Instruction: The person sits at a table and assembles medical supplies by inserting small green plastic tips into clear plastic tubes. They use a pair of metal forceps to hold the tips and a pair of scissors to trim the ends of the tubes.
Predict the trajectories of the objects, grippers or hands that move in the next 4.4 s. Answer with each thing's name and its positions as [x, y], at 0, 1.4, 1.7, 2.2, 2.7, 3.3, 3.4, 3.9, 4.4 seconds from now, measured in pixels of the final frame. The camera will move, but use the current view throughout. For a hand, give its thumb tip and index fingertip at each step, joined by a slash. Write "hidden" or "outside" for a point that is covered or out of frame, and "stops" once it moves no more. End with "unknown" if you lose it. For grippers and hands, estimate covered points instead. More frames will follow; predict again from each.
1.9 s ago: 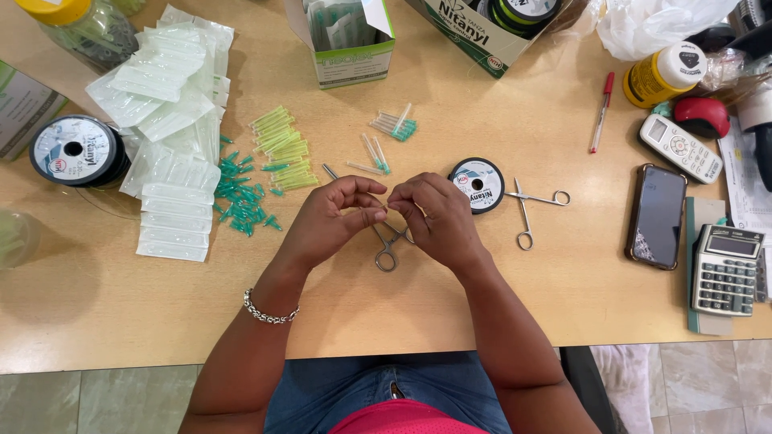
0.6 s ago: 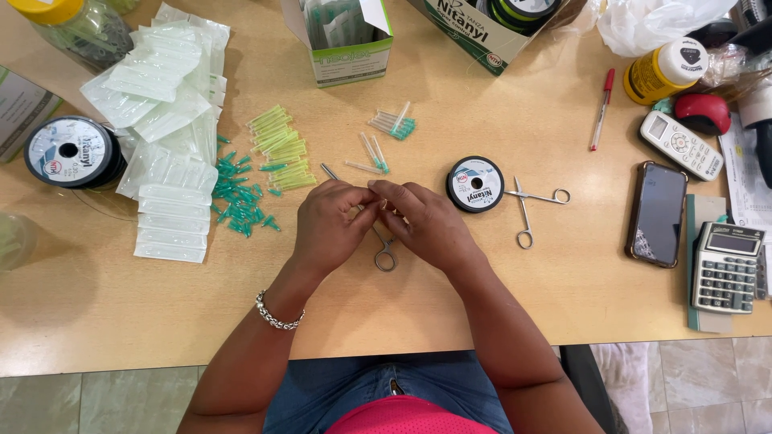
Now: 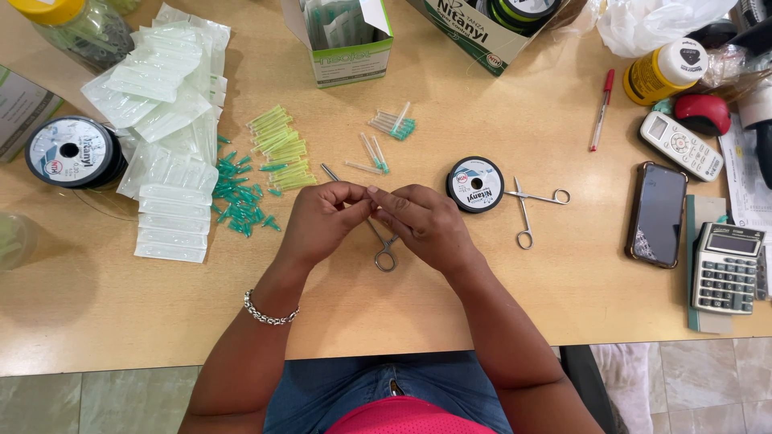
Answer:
yellow needle cap tube: hidden [383, 176] [379, 165] [353, 168] [363, 173] [363, 177] [363, 177] [362, 178] [369, 172]
left hand: [377, 199]/[377, 203] [366, 175]/[365, 171] [376, 165]/[385, 156] [348, 168]/[361, 157] [360, 176]/[369, 167] [355, 177]/[370, 161] [356, 177]/[368, 160] [358, 181]/[368, 154] [356, 176]/[370, 166]
right hand: [377, 210]/[369, 192] [418, 171]/[418, 174] [415, 172]/[415, 172] [383, 165]/[380, 163] [380, 175]/[377, 173] [376, 174]/[374, 176] [377, 172]/[373, 173] [363, 184]/[365, 170] [377, 178]/[378, 160]

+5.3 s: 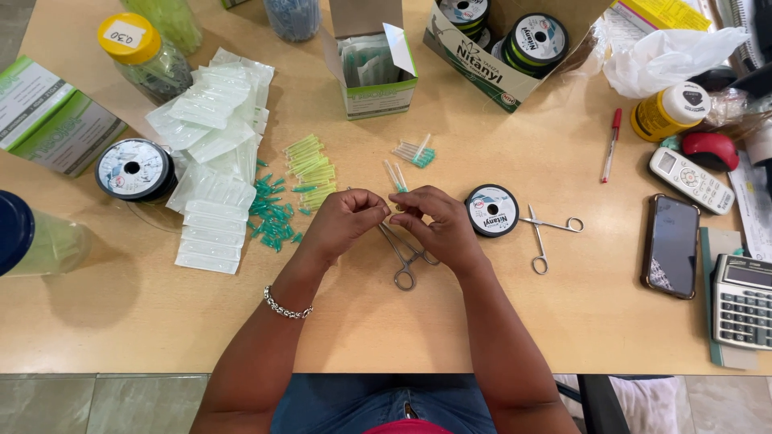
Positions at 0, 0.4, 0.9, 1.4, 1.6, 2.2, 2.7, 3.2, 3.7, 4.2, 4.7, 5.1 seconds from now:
black spool of green nylon line with white label: [491, 210] [491, 210] [491, 210] [491, 210] [491, 210] [491, 210] [491, 210] [491, 210] [491, 210] [485, 208] [429, 207] [435, 216]
yellow needle cap tube: [390, 213] [391, 210] [393, 205] [394, 197] [392, 195] [392, 198] [375, 190] [315, 170] hidden hidden hidden hidden
left hand: [388, 212]/[388, 211] [393, 211]/[394, 209] [392, 210]/[393, 206] [387, 204]/[399, 192] [386, 202]/[388, 178] [387, 199]/[390, 177] [374, 187]/[379, 188] [318, 164]/[313, 164] [324, 160]/[316, 158] [355, 171]/[343, 155] [418, 231]/[425, 214] [415, 249]/[418, 233]
right hand: [391, 215]/[394, 196] [392, 214]/[394, 206] [396, 207]/[395, 204] [398, 197]/[402, 191] [402, 196]/[401, 190] [401, 199]/[395, 187] [404, 201]/[394, 180] [415, 187]/[414, 175] [396, 190]/[401, 179] [461, 228]/[494, 182] [408, 257]/[443, 174] [432, 256]/[454, 177]

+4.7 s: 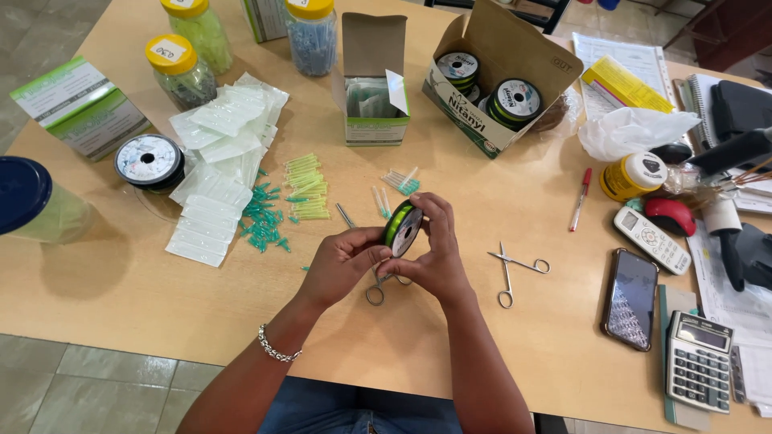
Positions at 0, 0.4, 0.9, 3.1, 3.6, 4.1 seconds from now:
black spool of green nylon line with white label: [403, 228] [408, 237] [398, 225] [443, 320] [443, 320] [437, 300]
length of thin green nylon line: hidden hidden hidden [170, 243] [136, 234] [173, 235]
left hand: [387, 245]/[396, 231] [383, 261]/[387, 247] [373, 249]/[374, 227] unknown
right hand: [376, 267]/[415, 197] [397, 269]/[427, 202] [408, 234]/[419, 220] [412, 285]/[401, 288] [413, 290]/[409, 294] [409, 261]/[411, 268]

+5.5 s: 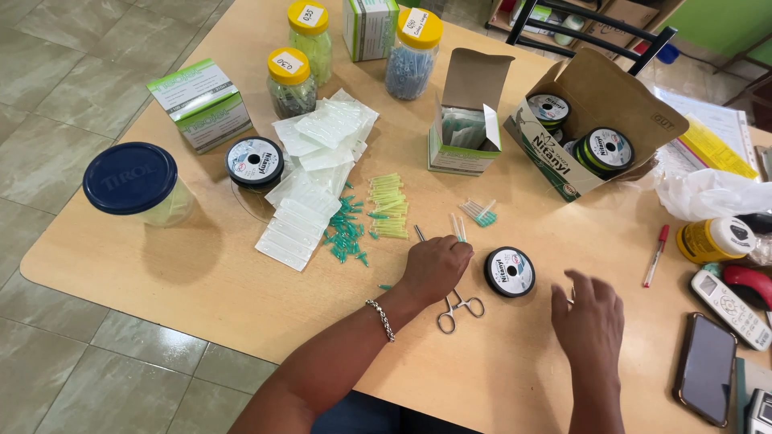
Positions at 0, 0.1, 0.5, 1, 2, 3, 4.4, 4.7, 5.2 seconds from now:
small metal scissors: [588, 313] [588, 313] [562, 330] [573, 315] [480, 279] [569, 286] stops
length of thin green nylon line: hidden hidden hidden hidden [476, 252] [444, 210] [474, 232] [473, 224] hidden
left hand: [470, 250]/[460, 258] [470, 250]/[460, 259] [470, 251]/[462, 257] [465, 255]/[462, 251] [472, 254]/[469, 253] [438, 207]/[443, 206] [440, 212]/[444, 216] [456, 225]/[459, 226] [455, 244]/[463, 236]
right hand: [558, 287]/[565, 270] [561, 315]/[564, 295] [563, 342]/[562, 312] [562, 330]/[572, 329] [486, 285]/[469, 281] [551, 303]/[570, 283] [511, 255]/[513, 248] outside/[767, 222] [468, 251]/[475, 244]

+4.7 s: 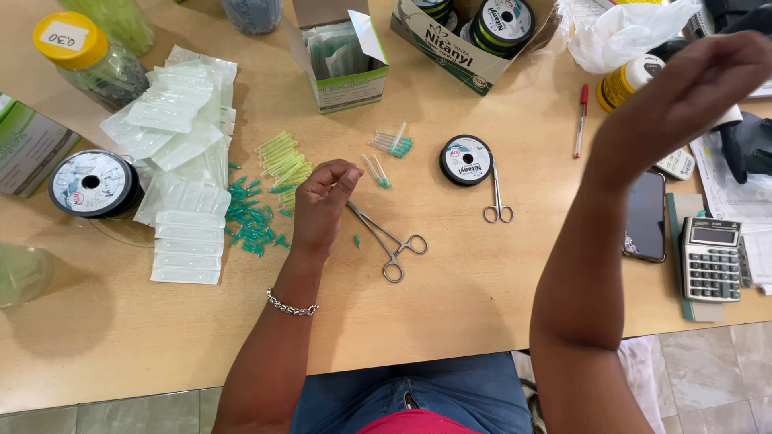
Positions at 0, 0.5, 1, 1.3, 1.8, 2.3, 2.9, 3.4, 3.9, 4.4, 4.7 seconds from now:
needle with green plastic hub: hidden [382, 185] [386, 185] [416, 163] [411, 167] [380, 191] [342, 169] [378, 190] [382, 193] [345, 170] [338, 168]
length of thin green nylon line: [367, 169] hidden hidden hidden hidden hidden [382, 167] [387, 191] [391, 190] [365, 180] [367, 182]
left hand: [356, 173]/[360, 172] [369, 190]/[375, 177] [376, 183]/[374, 171] [353, 173]/[359, 173] [374, 186]/[365, 168] [382, 188]/[378, 188] [349, 172]/[345, 169] [383, 194]/[379, 190] [382, 195]/[376, 191] [354, 179]/[348, 170] [348, 175]/[343, 166]
right hand: [678, 54]/[667, 59] [388, 190]/[393, 179] [396, 180]/[395, 177] [424, 164]/[421, 161] [417, 169]/[419, 165] [388, 198]/[390, 189] [426, 166]/[424, 167] [395, 190]/[395, 187] [403, 184]/[402, 184] [396, 188]/[398, 187] [397, 190]/[398, 188]

